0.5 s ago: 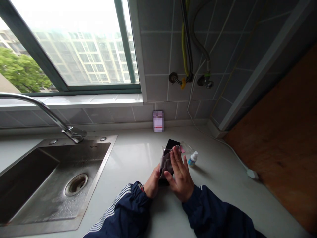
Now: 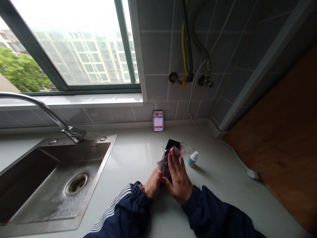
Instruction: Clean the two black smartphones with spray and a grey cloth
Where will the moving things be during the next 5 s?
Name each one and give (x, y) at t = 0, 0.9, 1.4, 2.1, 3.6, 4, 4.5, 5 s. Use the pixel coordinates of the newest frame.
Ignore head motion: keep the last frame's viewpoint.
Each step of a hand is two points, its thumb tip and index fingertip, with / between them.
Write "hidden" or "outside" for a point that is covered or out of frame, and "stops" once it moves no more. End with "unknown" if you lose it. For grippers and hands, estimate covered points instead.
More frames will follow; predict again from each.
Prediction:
black smartphone with rounded corners: (167, 167) (159, 160) (165, 167) (160, 164) (161, 165) (164, 164) (164, 163) (166, 175)
grey cloth: (167, 163) (163, 168) (164, 165) (165, 168) (169, 162) (166, 177) (163, 175) (170, 163)
left hand: (160, 169)/(169, 157) (147, 154)/(165, 152) (156, 161)/(167, 157) (150, 154)/(167, 155) (149, 154)/(171, 158) (150, 154)/(171, 158) (151, 154)/(170, 158) (159, 158)/(174, 160)
right hand: (162, 176)/(169, 155) (163, 175)/(161, 159) (159, 182)/(160, 159) (165, 171)/(162, 159) (169, 167)/(166, 155) (163, 189)/(158, 179) (160, 188)/(155, 170) (164, 172)/(165, 154)

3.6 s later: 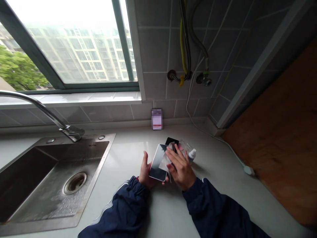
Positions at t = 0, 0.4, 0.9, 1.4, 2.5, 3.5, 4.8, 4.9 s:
black smartphone with rounded corners: (159, 163) (163, 162) (162, 161) (165, 173) (157, 158) (160, 160) (171, 153) (170, 153)
grey cloth: (167, 159) (164, 174) (161, 173) (168, 161) (161, 163) (165, 191) stops
left hand: (148, 152)/(170, 156) (149, 152)/(170, 156) (150, 152)/(169, 156) (157, 156)/(173, 158) (147, 151)/(161, 148) unknown
right hand: (167, 165)/(165, 153) (162, 186)/(156, 176) (158, 185)/(154, 168) (162, 170)/(164, 152) (165, 170)/(160, 165) (165, 166)/(166, 171) (174, 158)/(174, 161) (174, 158)/(174, 161)

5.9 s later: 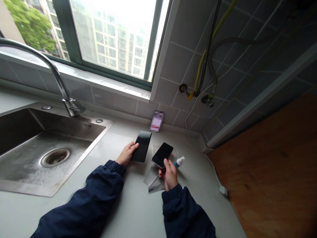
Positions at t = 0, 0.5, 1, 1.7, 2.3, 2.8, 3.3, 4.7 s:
small spray bottle: (179, 162) (179, 162) (179, 162) (179, 162) (179, 162) (180, 163) (171, 165) (151, 163)
left hand: (140, 144)/(137, 148) (143, 145)/(142, 148) (143, 148)/(150, 146) (137, 141)/(151, 146) (137, 141)/(150, 146) (138, 141)/(149, 145) (139, 142)/(150, 146) (136, 142)/(148, 147)
right hand: (164, 158)/(164, 163) (163, 156)/(165, 162) (158, 158)/(164, 155) (162, 160)/(162, 162) (179, 159)/(187, 152) (173, 160)/(176, 162) (166, 164)/(167, 164) (147, 163)/(147, 152)

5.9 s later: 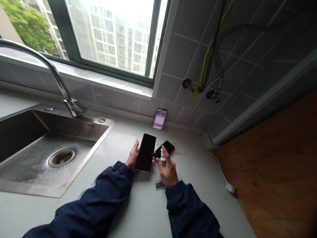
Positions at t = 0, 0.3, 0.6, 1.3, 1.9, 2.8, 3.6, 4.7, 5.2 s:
black smartphone with square corners: (146, 153) (146, 153) (146, 152) (145, 152) (146, 152) (146, 152) (147, 156) hidden (148, 162)
grey cloth: (159, 181) (159, 181) (159, 181) (159, 181) (158, 178) (151, 168) (143, 144) (145, 146) (156, 135)
small spray bottle: (163, 158) (169, 156) (174, 156) (182, 158) stops
left hand: (139, 141)/(154, 146) (142, 141)/(154, 146) (142, 142)/(154, 145) (142, 142)/(153, 144) (142, 142)/(153, 146) (142, 141)/(154, 145) (146, 144)/(153, 151) unknown
right hand: (158, 159)/(162, 147) (164, 156)/(168, 147) (170, 153)/(172, 148) (181, 154)/(185, 151) (160, 166)/(163, 164) (157, 172)/(161, 175) (156, 155)/(156, 160) (137, 179)/(139, 157) (151, 162)/(154, 146)

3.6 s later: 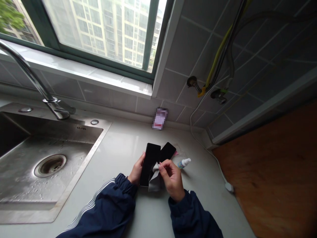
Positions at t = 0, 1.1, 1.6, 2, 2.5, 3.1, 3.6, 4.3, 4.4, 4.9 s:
black smartphone with square corners: (150, 165) hidden (151, 170) (150, 167) (152, 174) (151, 172) (150, 170) (150, 162) (150, 162) (148, 166)
grey cloth: (156, 178) (149, 171) (159, 156) (153, 168) (161, 156) (158, 169) (159, 163) (159, 176) (160, 172) (169, 158)
right hand: (160, 166)/(161, 170) (142, 196)/(141, 168) (155, 172)/(157, 154) (146, 187)/(146, 165) (153, 172)/(159, 153) (149, 181)/(149, 161) (151, 175)/(151, 159) (154, 185)/(150, 174) (156, 180)/(152, 168) (162, 170)/(165, 152)

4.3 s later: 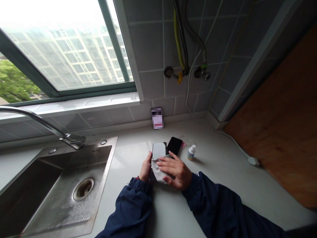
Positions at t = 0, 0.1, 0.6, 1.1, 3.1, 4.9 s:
grey cloth: (161, 170) (161, 166) (164, 150) (157, 169) (164, 151) (163, 155)
right hand: (163, 179)/(157, 171) (164, 175)/(159, 165) (167, 164)/(165, 146) (163, 189)/(154, 168) (167, 165)/(165, 147) (162, 168)/(161, 152)

